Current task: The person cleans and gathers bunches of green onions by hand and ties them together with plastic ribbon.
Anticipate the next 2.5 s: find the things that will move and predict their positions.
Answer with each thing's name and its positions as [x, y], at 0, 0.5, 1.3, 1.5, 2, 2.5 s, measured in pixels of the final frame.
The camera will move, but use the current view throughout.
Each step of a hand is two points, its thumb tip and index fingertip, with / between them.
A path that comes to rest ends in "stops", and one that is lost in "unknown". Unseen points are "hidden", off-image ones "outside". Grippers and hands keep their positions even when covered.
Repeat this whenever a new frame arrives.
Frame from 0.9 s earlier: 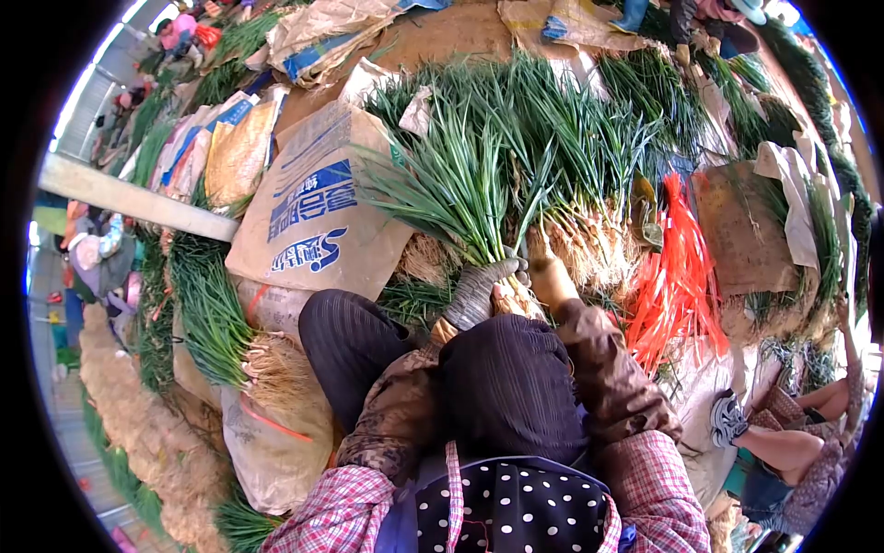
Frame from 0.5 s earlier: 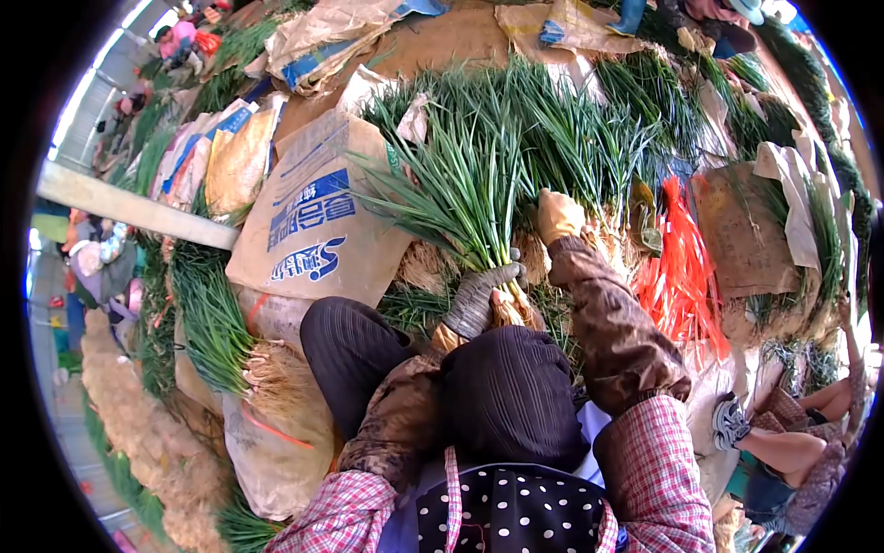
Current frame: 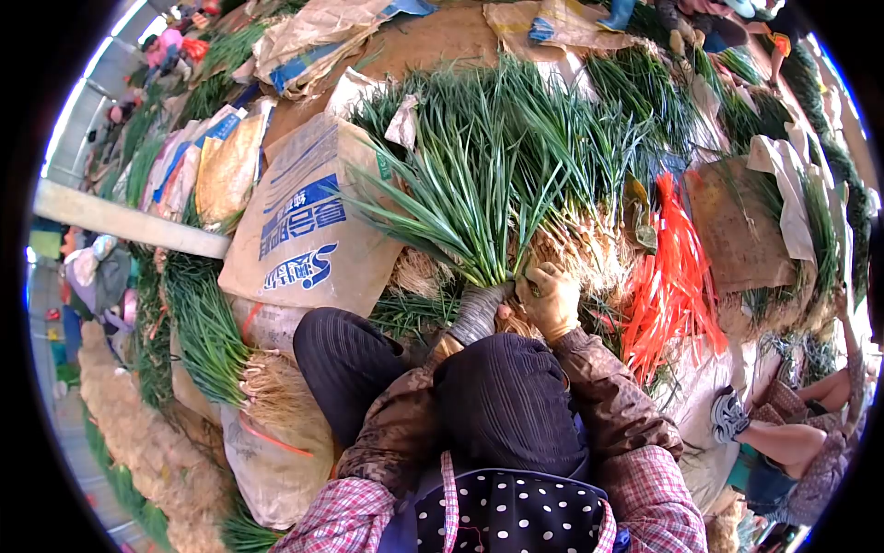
left hand: [519, 283]/[516, 282] [502, 270]/[503, 257] [516, 285]/[517, 281] [513, 281]/[508, 279] [505, 277]/[516, 266] [519, 282]/[522, 265]
right hand: [525, 275]/[529, 276] [585, 233]/[588, 222] [536, 254]/[525, 264] [518, 251]/[517, 254] [554, 307]/[550, 293] [577, 256]/[582, 256]

